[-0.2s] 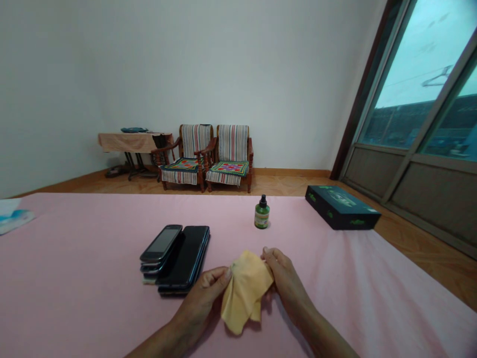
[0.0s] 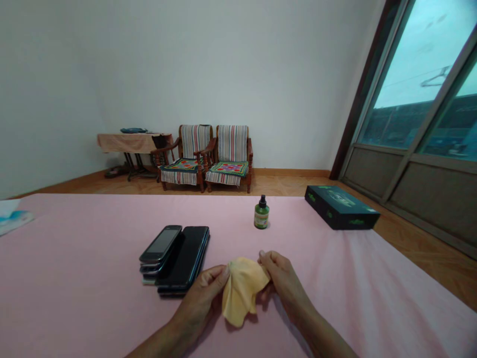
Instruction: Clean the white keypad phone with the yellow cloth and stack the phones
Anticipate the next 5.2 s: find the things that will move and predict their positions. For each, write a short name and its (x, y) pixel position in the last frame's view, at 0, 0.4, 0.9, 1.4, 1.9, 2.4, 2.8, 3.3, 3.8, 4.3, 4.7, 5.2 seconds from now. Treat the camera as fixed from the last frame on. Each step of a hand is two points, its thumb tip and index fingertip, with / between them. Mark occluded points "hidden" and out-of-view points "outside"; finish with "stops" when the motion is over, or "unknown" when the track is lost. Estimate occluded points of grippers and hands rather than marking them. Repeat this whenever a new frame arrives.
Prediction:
yellow cloth: (243, 288) (241, 296) (240, 303) (239, 307) (246, 304) (245, 302) (245, 304) (244, 305) (241, 301) (241, 307) (236, 300) (235, 297)
left hand: (236, 271)/(246, 275) (239, 274)/(244, 290) (238, 282)/(250, 282) (239, 284)/(247, 293) (243, 286)/(247, 290) (242, 285)/(242, 299) (242, 284)/(243, 300) (243, 289)/(247, 303) (238, 287)/(250, 294) (239, 293)/(251, 292) (235, 276)/(236, 292) (236, 273)/(244, 277)
right hand: (259, 252)/(259, 266) (263, 256)/(261, 255) (262, 248)/(257, 252) (254, 258)/(257, 272) (243, 264)/(251, 279) (248, 258)/(252, 277) (250, 256)/(255, 275) (251, 257)/(256, 276) (246, 262)/(247, 279) (244, 269)/(241, 282) (255, 258)/(253, 271) (241, 280)/(239, 267)

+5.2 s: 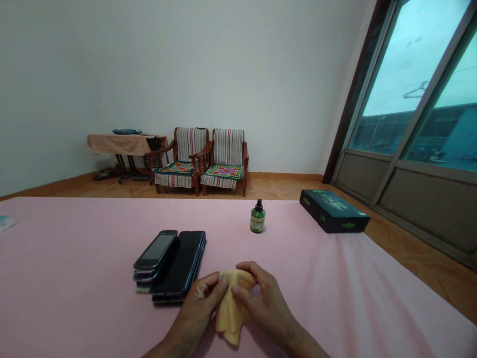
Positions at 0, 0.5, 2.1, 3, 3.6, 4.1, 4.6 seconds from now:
yellow cloth: (232, 303) (233, 296) (235, 291) (232, 276) (229, 288) (234, 290) (233, 290)
left hand: (233, 279)/(241, 283) (225, 273)/(233, 262) (230, 282)/(233, 279) (227, 276)/(233, 277) (226, 272)/(234, 269) stops
right hand: (238, 286)/(236, 272) (252, 261)/(251, 270) (246, 272)/(243, 277) (230, 304)/(221, 299) (237, 299)/(226, 297) (253, 274)/(247, 275) (259, 226)/(267, 216)

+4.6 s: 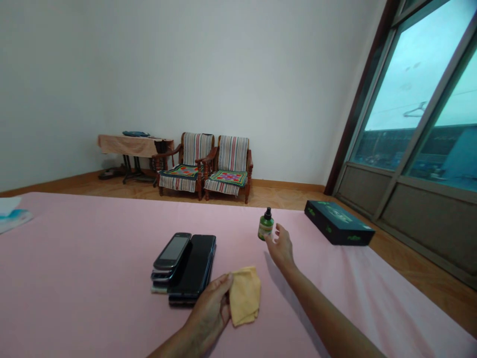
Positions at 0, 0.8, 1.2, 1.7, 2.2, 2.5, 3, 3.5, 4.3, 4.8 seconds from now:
yellow cloth: (244, 295) (244, 293) (244, 294) (245, 268) (246, 269) (246, 269) (246, 269) (246, 269) (246, 269) (241, 264)
green spray bottle: (266, 227) (283, 283) (284, 286) (273, 275) stops
left hand: (240, 276)/(246, 278) (239, 274)/(246, 275) (240, 273)/(244, 273) (236, 254)/(242, 251) (233, 251)/(244, 252) (231, 250)/(243, 253) (231, 249)/(242, 253) (229, 249)/(241, 253) (227, 248)/(243, 252) (222, 247)/(237, 248)
right hand: (267, 234)/(274, 224) (281, 265)/(281, 249) (278, 268)/(283, 238) (268, 279)/(264, 249) (266, 279)/(261, 252) (266, 280)/(262, 254) (267, 280)/(261, 256) (269, 278)/(267, 249) (270, 277)/(269, 252) (269, 280)/(265, 252)

